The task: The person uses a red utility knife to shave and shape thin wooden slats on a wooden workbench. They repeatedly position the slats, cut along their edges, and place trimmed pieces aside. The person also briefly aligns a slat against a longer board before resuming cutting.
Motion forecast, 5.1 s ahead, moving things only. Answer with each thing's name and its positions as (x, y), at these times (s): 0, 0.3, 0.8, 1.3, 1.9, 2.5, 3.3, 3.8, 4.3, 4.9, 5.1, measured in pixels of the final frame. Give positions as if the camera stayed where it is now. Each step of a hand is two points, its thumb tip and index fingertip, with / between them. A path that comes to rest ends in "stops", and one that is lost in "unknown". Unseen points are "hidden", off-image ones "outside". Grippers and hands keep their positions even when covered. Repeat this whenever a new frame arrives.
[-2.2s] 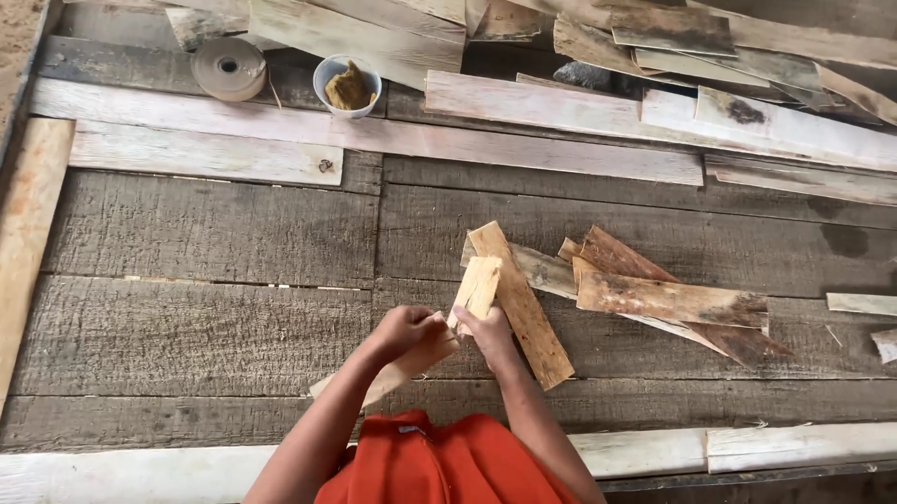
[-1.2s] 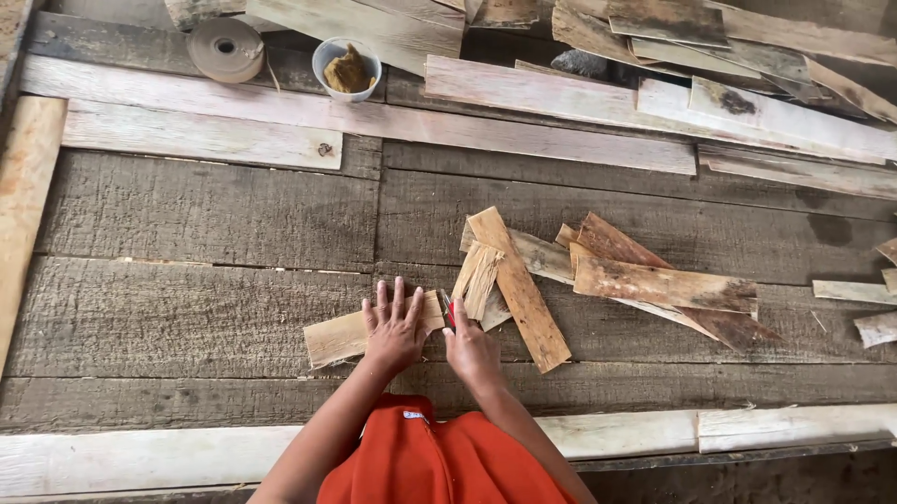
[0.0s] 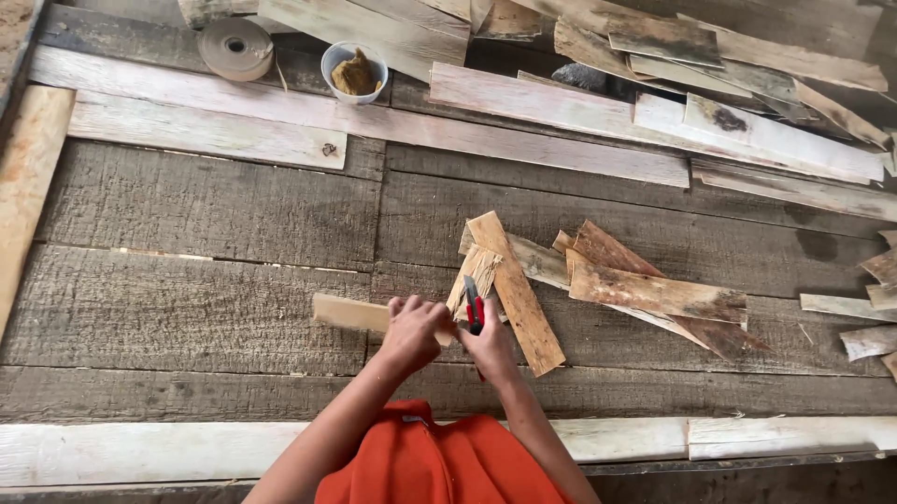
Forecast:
red utility knife: (474, 309) (478, 336) (479, 341) (443, 330) (423, 313) (429, 326) (434, 333) (451, 346) (463, 343) (492, 357) (492, 357)
short pale wooden slat: (381, 318) (419, 274) (360, 309) (371, 308) (373, 296) (375, 298) (377, 298) (378, 299) (377, 300) (379, 302) (368, 306)
left hand: (433, 339)/(445, 324) (408, 308)/(383, 271) (376, 295)/(378, 295) (370, 307)/(327, 272) (411, 339)/(385, 292) (412, 339)/(385, 291) (415, 339)/(386, 290) (415, 339)/(386, 290) (412, 340)/(385, 291) (385, 335)/(360, 281) (349, 311)/(294, 291)
right hand: (448, 328)/(467, 313) (463, 325)/(477, 316) (477, 312)/(479, 314) (424, 346)/(438, 318) (417, 325)/(423, 318) (424, 337)/(428, 336) (434, 344)/(437, 342) (449, 365)/(455, 354) (457, 361)/(465, 355) (408, 355)/(427, 337) (424, 329)/(427, 321)

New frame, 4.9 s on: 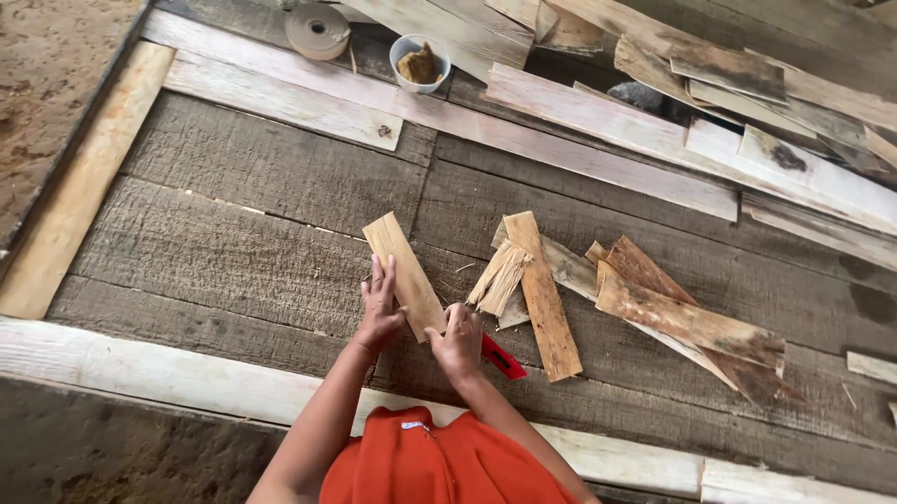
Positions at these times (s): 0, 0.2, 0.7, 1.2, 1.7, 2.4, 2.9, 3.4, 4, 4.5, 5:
short pale wooden slat: (406, 277) (396, 278) (343, 259) (272, 175) (243, 134) (226, 123) (232, 127) (229, 126) stops
left hand: (406, 311)/(393, 254) (377, 279)/(330, 251) (294, 237)/(296, 232) (191, 172)/(158, 155) (240, 133)/(228, 112) (219, 106)/(195, 74) (227, 108)/(202, 74) (225, 106)/(203, 73) (225, 107)/(203, 73) (227, 109)/(206, 75) (230, 110)/(210, 79)
right hand: (425, 334)/(447, 319) (445, 312)/(449, 305) (404, 274)/(405, 276) (322, 193)/(335, 185) (298, 141)/(313, 135) (269, 154)/(290, 130) (279, 163)/(292, 133) (276, 161)/(289, 130) (271, 156)/(284, 125) (271, 157)/(284, 126) (267, 151)/(277, 119)

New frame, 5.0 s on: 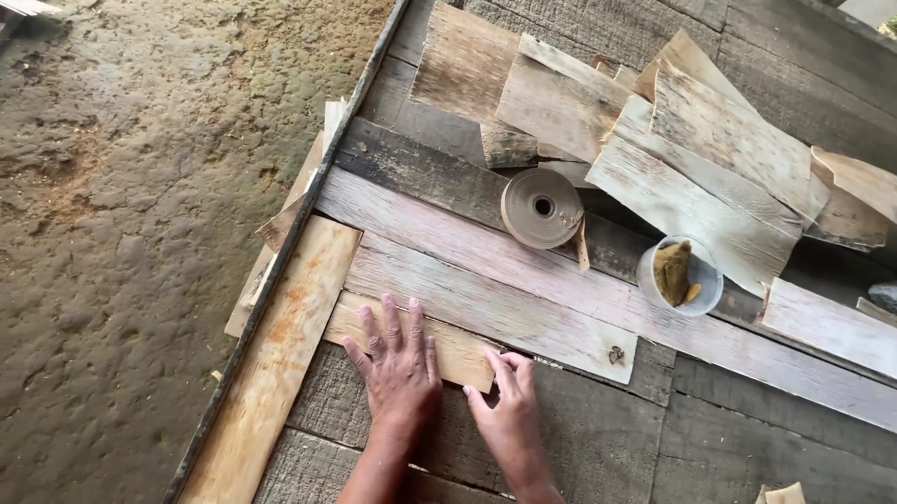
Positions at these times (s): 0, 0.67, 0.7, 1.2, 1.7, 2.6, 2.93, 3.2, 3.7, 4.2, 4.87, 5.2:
orange-tan wooden slat: (785, 496) (785, 496) (785, 496) (785, 496) (785, 496) (785, 496) outside outside outside stops
left hand: (433, 341)/(412, 299) (435, 340)/(415, 300) (434, 340)/(415, 300) (435, 338)/(414, 297) (431, 379)/(411, 343) outside outside outside outside outside outside outside
right hand: (468, 388)/(488, 350) (469, 389)/(489, 350) (470, 389)/(488, 349) (468, 388)/(488, 348) (537, 462)/(546, 433) outside outside outside outside outside outside outside

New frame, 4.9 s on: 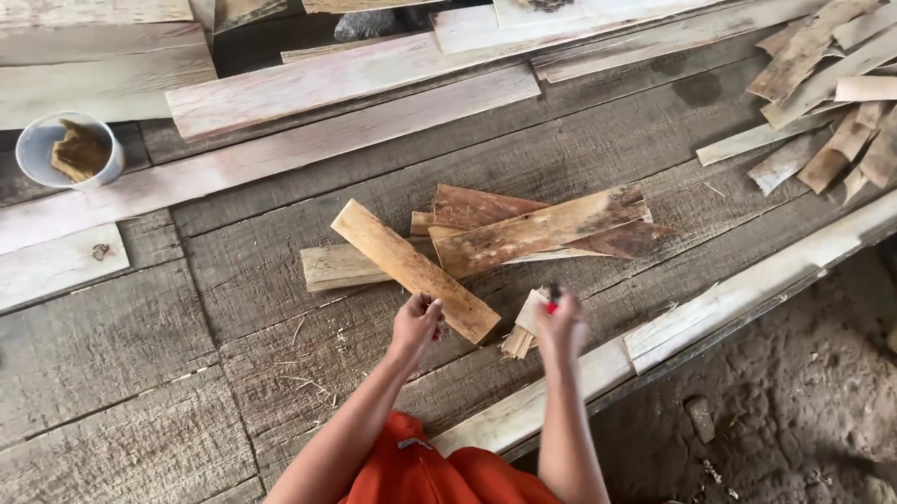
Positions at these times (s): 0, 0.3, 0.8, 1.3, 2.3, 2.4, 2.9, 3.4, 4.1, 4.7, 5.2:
red utility knife: (552, 304) (487, 302) (530, 277) (398, 337) (370, 384) (365, 389) (374, 370) (460, 328) (381, 391) (379, 488) (330, 450)
orange-tan wooden slat: (416, 270) (416, 270) (416, 270) (416, 270) (416, 270) (416, 270) (416, 270) (429, 264) (337, 300) (284, 389) (292, 387)
mottled brown slat with dark end: (541, 231) (546, 224) (676, 173) (291, 319) (319, 367) (319, 365) (312, 366) (315, 363) (318, 365) (323, 366) (326, 359)
left hand: (436, 303)/(437, 306) (421, 313)/(423, 314) (382, 314)/(384, 307) (306, 353)/(310, 347) (262, 411)/(242, 389) (275, 408)/(243, 382) (283, 403)/(254, 376) (307, 404)/(273, 366) (318, 390)/(294, 360) (279, 399)/(275, 370) (322, 403)/(294, 367)
right hand: (531, 302)/(542, 300) (479, 262)/(492, 267) (543, 232)/(561, 233) (404, 324)/(395, 295) (381, 364)/(388, 355) (376, 365)/(387, 356) (383, 347)/(393, 322) (467, 322)/(478, 289) (377, 383)/(406, 339) (316, 468)/(343, 402) (326, 448)/(350, 389)

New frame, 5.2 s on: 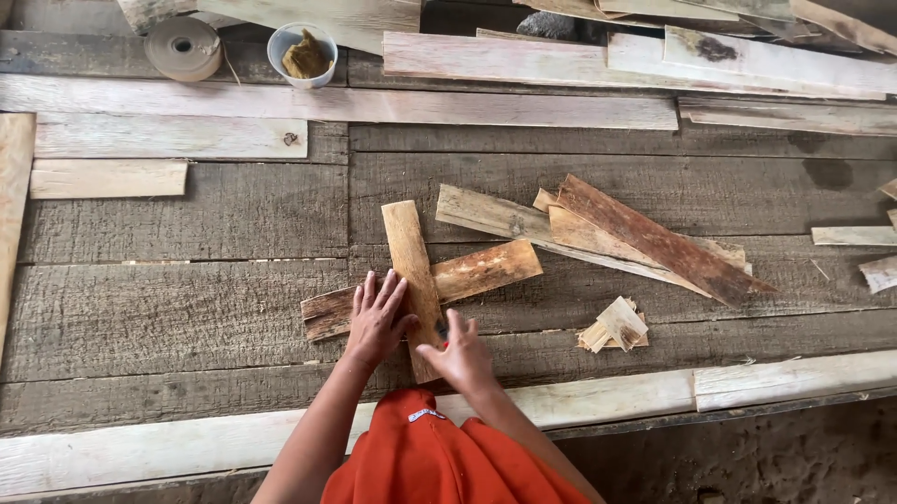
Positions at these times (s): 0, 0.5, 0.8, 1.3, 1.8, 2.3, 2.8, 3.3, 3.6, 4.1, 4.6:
red utility knife: (444, 340) (472, 317) (489, 301) (485, 297) (484, 296) (453, 316) (470, 280) (454, 312) (453, 314) (452, 321) (484, 293)
left hand: (417, 320)/(405, 281) (422, 320)/(413, 280) (422, 317)/(413, 279) (421, 318)/(414, 276) (421, 317)/(414, 274) (421, 318)/(404, 266) (422, 290)/(424, 276) (416, 301)/(400, 285) (413, 307)/(395, 275) (422, 312)/(404, 269) (424, 315)/(403, 269)
right hand: (418, 352)/(447, 314) (461, 293)/(463, 281) (474, 269)/(474, 270) (477, 264)/(478, 269) (475, 266)/(478, 270) (431, 321)/(441, 315) (467, 299)/(462, 283) (439, 331)/(448, 309) (444, 331)/(444, 317) (432, 333)/(445, 309) (476, 267)/(476, 268)

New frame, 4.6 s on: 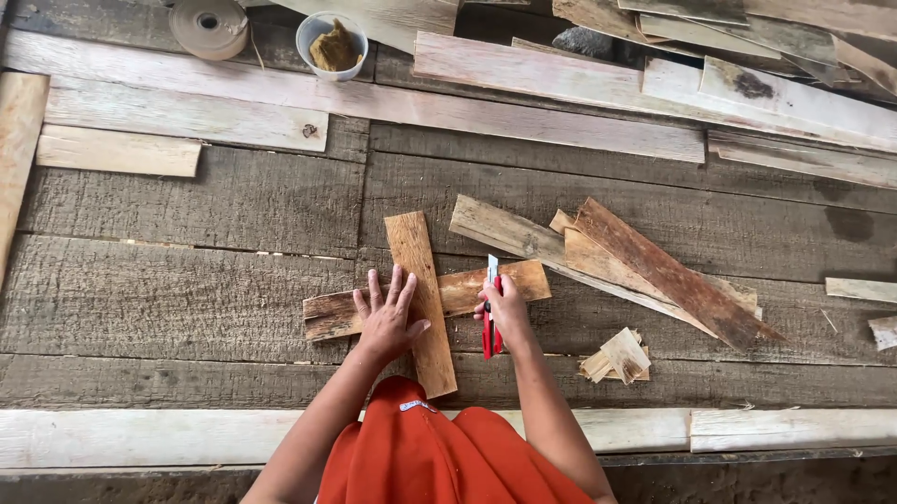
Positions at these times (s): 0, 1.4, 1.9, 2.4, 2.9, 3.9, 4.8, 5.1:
red utility knife: (492, 311) (478, 329) (526, 306) (544, 308) (536, 312) (477, 293) (447, 294) (448, 301)
right hand: (487, 283)/(486, 284) (466, 310)/(466, 311) (523, 274)/(520, 277) (538, 278)/(538, 284) (529, 284)/(531, 282) (472, 296)/(470, 298) (440, 300)/(448, 298) (434, 314)/(448, 307)

